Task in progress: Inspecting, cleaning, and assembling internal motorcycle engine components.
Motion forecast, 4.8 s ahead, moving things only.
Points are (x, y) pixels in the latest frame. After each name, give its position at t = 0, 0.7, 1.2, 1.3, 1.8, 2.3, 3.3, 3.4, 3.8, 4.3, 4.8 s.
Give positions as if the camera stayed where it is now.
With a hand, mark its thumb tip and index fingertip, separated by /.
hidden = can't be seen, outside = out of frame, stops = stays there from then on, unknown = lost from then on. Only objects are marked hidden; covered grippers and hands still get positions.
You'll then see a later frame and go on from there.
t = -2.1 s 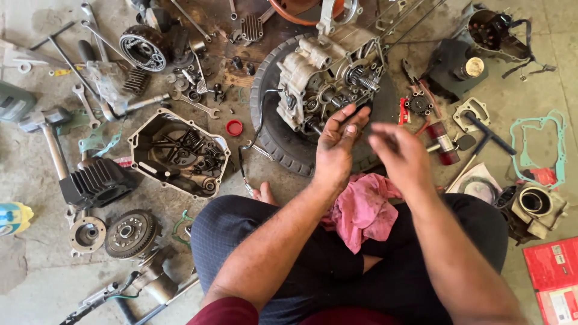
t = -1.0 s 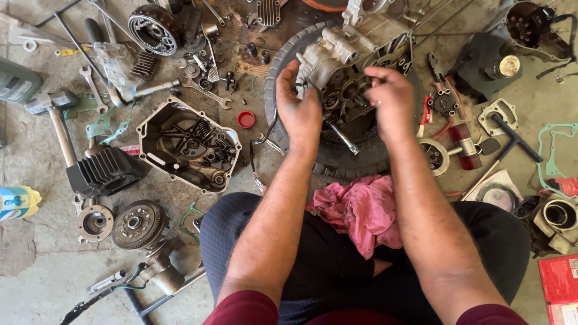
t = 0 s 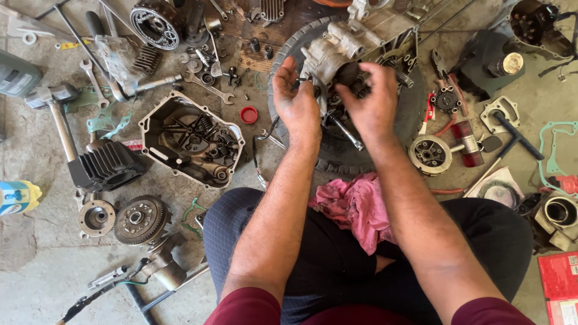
silver engine crankcase: (356, 58) (365, 74) stops
pink cleaning rag: (355, 209) (378, 196) (306, 178) (305, 178) (308, 185) (294, 179) (309, 192) (308, 192) (317, 189) stops
gear shift shaft with lever arm: hidden hidden (386, 196) (386, 196) (386, 196) (386, 196) (381, 198) (381, 200) (443, 205) (452, 145) (417, 126)
star-shaped metal cam plate: (350, 76) (502, 151) hidden hidden hidden hidden (459, 182) stops
left hand: (307, 84)/(291, 61) (367, 226)/(373, 199) (321, 190)/(309, 172) (326, 195)/(311, 170) (349, 210)/(341, 196) (339, 205)/(333, 195) (343, 185)/(344, 187) (341, 191)/(345, 195) (368, 197)/(372, 190) (300, 86)/(305, 78) (300, 74)/(301, 64)
right hand: (341, 88)/(365, 67) (502, 160)/(504, 147) (490, 151)/(486, 156) (471, 160)/(472, 164) (450, 180)/(445, 170) (428, 179)/(443, 181) (396, 189)/(396, 175) (397, 184)/(396, 180) (459, 176)/(465, 169) (468, 113)/(481, 92) (440, 107)/(453, 87)

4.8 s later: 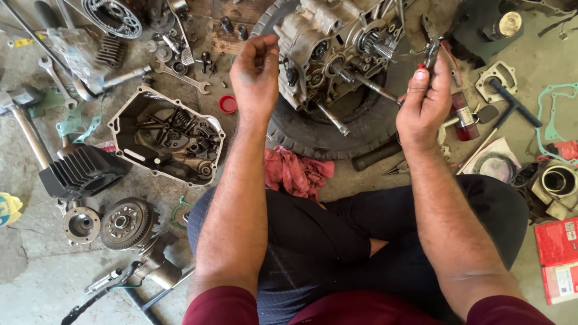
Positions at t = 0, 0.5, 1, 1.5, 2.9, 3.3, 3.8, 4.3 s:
gear shift shaft with lever arm: (387, 94) (364, 81) (364, 74) (360, 76) (368, 76) (376, 71) (375, 71) (360, 75)
left hand: (273, 50)/(273, 39) (289, 56)/(292, 41) (324, 72)/(328, 50) (311, 64)/(314, 38) (334, 75)/(324, 70) (346, 69)/(338, 63) (340, 71)/(339, 60) (319, 81)/(316, 83)
right hand: (422, 72)/(435, 49) (377, 93)/(377, 75) (370, 85)/(378, 59) (371, 79)/(385, 52) (358, 98)/(373, 77) (358, 95)/(377, 77) (352, 97)/(371, 80) (348, 99)/(364, 73)

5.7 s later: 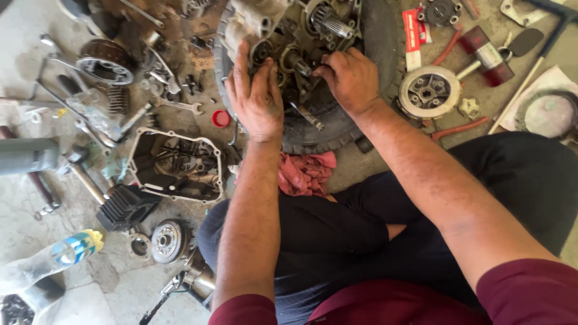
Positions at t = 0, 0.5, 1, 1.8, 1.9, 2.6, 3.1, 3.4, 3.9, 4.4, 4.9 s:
pink cleaning rag: (304, 172) (304, 172) (304, 172) (304, 172) (304, 172) (304, 172) (304, 172) (304, 172) (304, 172) (304, 172) (269, 173)
left hand: (270, 69)/(268, 61) (266, 74)/(265, 60) (268, 70)/(266, 60) (271, 72)/(239, 46) (270, 72)/(238, 45) (148, 239)/(144, 236) (121, 272)/(112, 269) (176, 238)/(163, 235) (192, 241)/(167, 233) (249, 201)/(230, 191) (246, 180)/(239, 171)
right hand: (315, 72)/(328, 63) (317, 66)/(327, 68) (319, 65)/(329, 64) (323, 66)/(330, 64) (323, 66)/(331, 65) (352, 80)/(356, 77) (389, 148)/(382, 139) (374, 174)/(375, 157) (366, 181)/(367, 164) (389, 141)/(390, 137) (396, 132)/(395, 126)

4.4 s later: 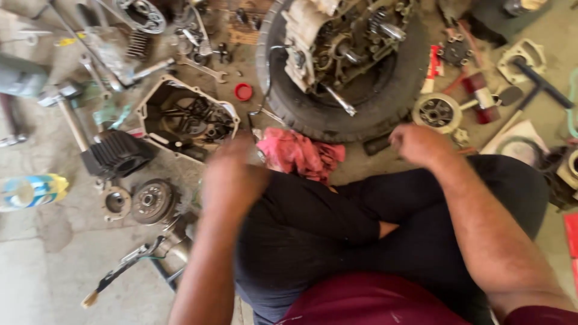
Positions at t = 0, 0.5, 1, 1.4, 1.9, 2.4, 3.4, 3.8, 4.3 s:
pink cleaning rag: (300, 155) (293, 140) (126, 267) (226, 308) (228, 283) hidden hidden hidden hidden
left hand: (267, 164)/(250, 151) (277, 138)/(267, 131) outside (213, 280)/(204, 285) (180, 219)/(172, 221) (209, 27)/(221, 50) (249, 40)/(245, 45) (249, 47)/(244, 51) (245, 50)/(242, 54)
right hand: (393, 145)/(393, 143) (400, 139)/(399, 135) (403, 144)/(402, 141) (403, 140)/(402, 137) (525, 95)/(528, 87) (535, 72)/(538, 69) (452, 137)/(468, 122) (448, 139)/(466, 122) (461, 120)/(469, 116)

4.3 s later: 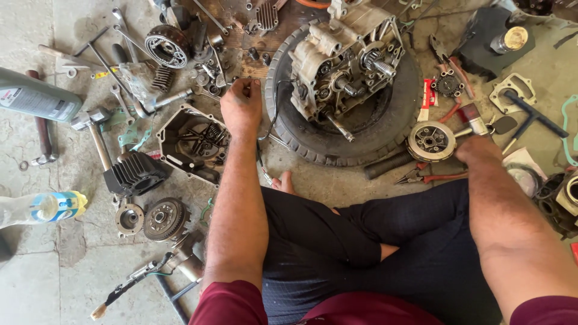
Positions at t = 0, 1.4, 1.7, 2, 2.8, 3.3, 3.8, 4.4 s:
star-shaped metal cam plate: hidden (397, 131) (393, 132) (376, 128) (369, 122) (364, 118) (354, 112) (339, 98)
left hand: (256, 81)/(253, 84) (313, 100)/(317, 92) (315, 103)/(320, 100) (350, 125)/(346, 123) (356, 124)/(362, 110) (352, 122)/(349, 122) (348, 111)/(344, 114) (329, 99)/(328, 102)
right hand: (462, 150)/(470, 146) (407, 135)/(385, 118) (395, 135)/(386, 121) (385, 130)/(384, 118) (382, 127)/(381, 115) (370, 134)/(376, 109) (362, 115)/(364, 106) (340, 115)/(348, 87)

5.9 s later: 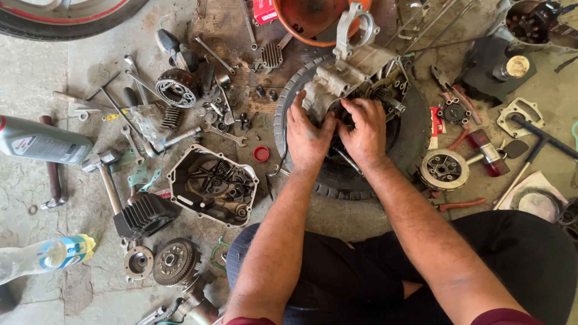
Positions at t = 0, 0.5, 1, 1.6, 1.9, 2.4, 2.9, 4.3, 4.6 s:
star-shaped metal cam plate: (340, 110) (338, 111) (338, 111) (340, 110) (323, 119) (335, 126) (334, 121) (339, 106) (337, 104)
left hand: (331, 115)/(301, 91) (328, 118)/(304, 93) (329, 115)/(303, 94) (306, 116)/(294, 95) (317, 123)/(312, 103) (329, 128)/(332, 125) (327, 123)/(321, 109) (330, 112)/(305, 83) (330, 108)/(305, 83)
right hand: (339, 121)/(344, 100) (338, 122)/(343, 101) (337, 120)/(343, 99) (340, 119)/(352, 96) (344, 126)/(345, 115) (347, 129)/(344, 121) (336, 134)/(343, 110) (339, 114)/(346, 102) (339, 111)/(343, 97)

